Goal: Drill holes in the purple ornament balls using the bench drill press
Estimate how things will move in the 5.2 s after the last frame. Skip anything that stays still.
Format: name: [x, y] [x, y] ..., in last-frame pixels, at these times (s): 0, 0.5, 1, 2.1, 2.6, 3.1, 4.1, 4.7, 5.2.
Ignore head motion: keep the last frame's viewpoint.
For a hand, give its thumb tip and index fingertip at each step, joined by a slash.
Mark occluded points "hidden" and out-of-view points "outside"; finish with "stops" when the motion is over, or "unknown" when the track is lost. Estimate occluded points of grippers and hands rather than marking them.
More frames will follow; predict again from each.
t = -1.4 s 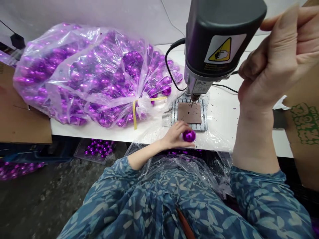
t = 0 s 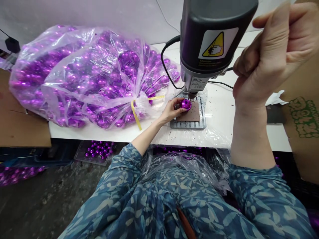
purple ornament ball: [186, 104] [186, 104] [186, 104] [189, 107] [188, 107] [189, 107] [184, 124] hidden hidden
drill press feed lever: [230, 69] [230, 70] [233, 64] [232, 64] [228, 71] [226, 77] [231, 65] stops
left hand: [187, 109]/[185, 100] [188, 109]/[185, 100] [188, 109]/[184, 100] [191, 113]/[189, 102] [192, 112]/[187, 103] [192, 112]/[187, 103] [192, 132]/[187, 120] [170, 85]/[171, 80] unknown
right hand: [292, 2]/[254, 31] [292, 4]/[251, 34] outside/[260, 10] outside/[264, 6] [282, 16]/[252, 37] [263, 67]/[241, 71] outside/[260, 13] outside/[258, 15] outside/[254, 19]

